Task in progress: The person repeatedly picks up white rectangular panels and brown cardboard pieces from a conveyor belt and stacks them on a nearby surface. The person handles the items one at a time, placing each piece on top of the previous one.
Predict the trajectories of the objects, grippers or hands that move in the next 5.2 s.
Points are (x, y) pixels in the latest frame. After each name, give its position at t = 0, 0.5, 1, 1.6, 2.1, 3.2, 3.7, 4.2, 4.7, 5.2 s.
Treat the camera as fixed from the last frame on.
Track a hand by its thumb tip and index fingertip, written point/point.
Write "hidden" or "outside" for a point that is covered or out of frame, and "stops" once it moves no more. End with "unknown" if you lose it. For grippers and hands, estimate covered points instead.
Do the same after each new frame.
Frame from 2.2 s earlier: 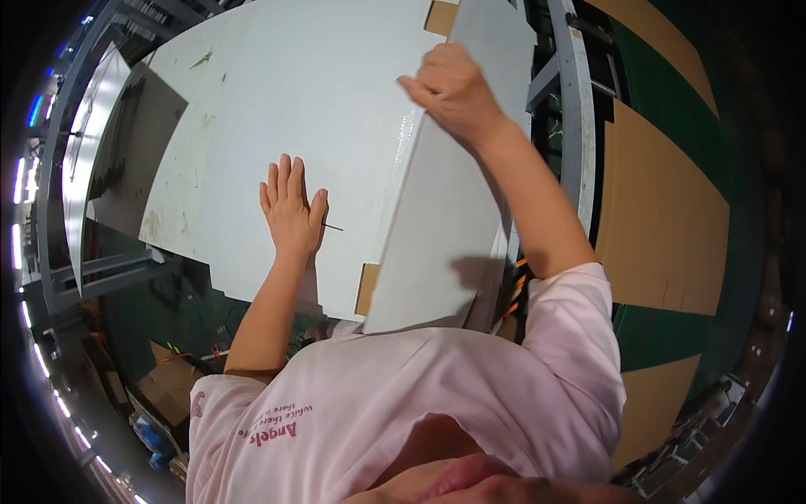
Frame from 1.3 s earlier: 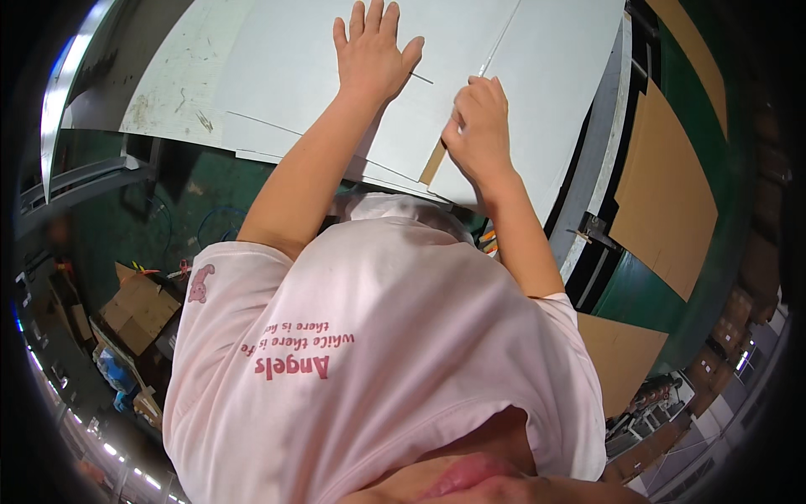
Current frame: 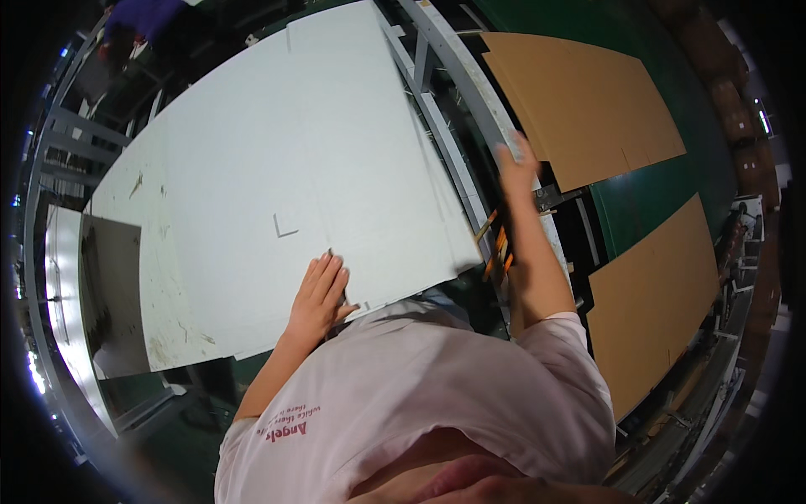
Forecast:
white and brown cardboard box blank: (315, 183) (298, 166) (298, 166) (298, 166) hidden hidden hidden hidden hidden hidden
white and brown cardboard box blank: (583, 107) (593, 94) (510, 62) (307, 108) (284, 188) (275, 209) (273, 200) (277, 168) (266, 170) (259, 176)
left hand: (353, 310)/(347, 272) (341, 317)/(328, 281) (334, 315)/(330, 277) (355, 295)/(348, 265) (342, 350)/(345, 345) (364, 296)/(361, 284) (370, 298)/(359, 264) (398, 283)/(392, 257) (389, 279)/(394, 259) (400, 272)/(401, 263)
right hand: (497, 156)/(508, 136) (580, 158)/(587, 144) (569, 95)/(569, 89) (493, 176)/(459, 147) (296, 293)/(297, 275) (402, 270)/(368, 243) (398, 246)/(385, 215) (423, 74)/(426, 90) (404, 50)/(409, 63) (360, 32)/(380, 36)

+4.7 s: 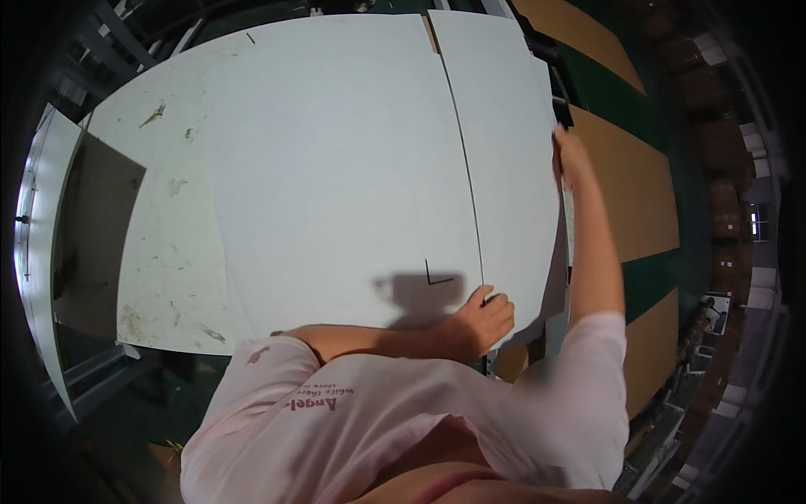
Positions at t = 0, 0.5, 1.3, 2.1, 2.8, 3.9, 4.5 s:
white and brown cardboard box blank: (384, 176) (377, 180) (429, 190) (429, 190) (429, 190) hidden hidden
white and brown cardboard box blank: (652, 353) (652, 353) (622, 279) (594, 178) (622, 208) (479, 246) (424, 247)
left hand: (496, 333)/(510, 320) (500, 327)/(503, 320) (457, 343)/(454, 322) (450, 341)/(456, 321) (471, 331)/(474, 311) (466, 356)/(471, 346) (477, 348)/(482, 329)
right hand: (558, 127)/(547, 133) (529, 85)/(533, 93) (605, 340)/(612, 337) (588, 230)/(582, 237) (580, 270)/(586, 241) (611, 301)/(609, 287) (498, 329)/(492, 313)

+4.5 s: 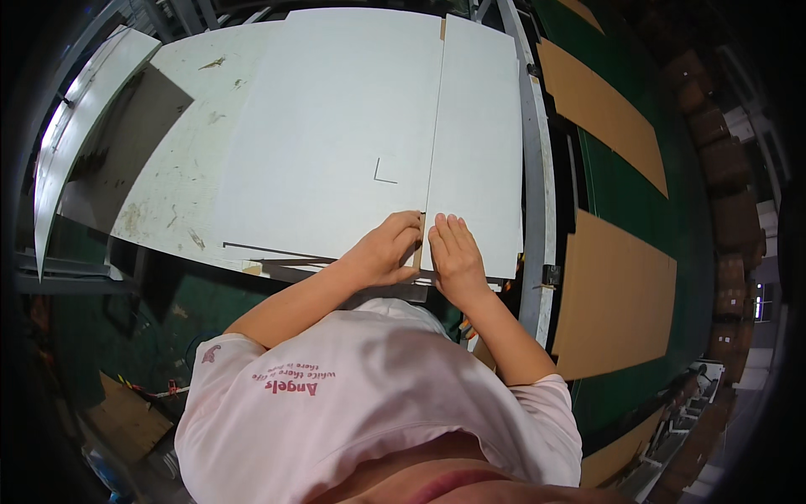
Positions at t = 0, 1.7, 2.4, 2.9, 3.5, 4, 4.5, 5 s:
white and brown cardboard box blank: (378, 145) (376, 125) (376, 125) (376, 125) (376, 125) hidden hidden hidden
white and brown cardboard box blank: (620, 444) (599, 294) (565, 233) (587, 160) (457, 132) (369, 151) (394, 144) (362, 156)
left hand: (416, 267)/(422, 239) (384, 257)/(401, 225) (387, 250)/(403, 218) (391, 250)/(412, 218) (418, 247)/(415, 237) (388, 283)/(396, 265) (398, 260)/(408, 251) (408, 264)/(410, 249)
right hand: (442, 255)/(434, 229) (569, 362)/(579, 359) (594, 305)/(588, 303) (665, 241)/(661, 237) (538, 235)/(534, 242) (371, 258)/(363, 259) (585, 233)/(586, 223) (442, 245)/(431, 227)

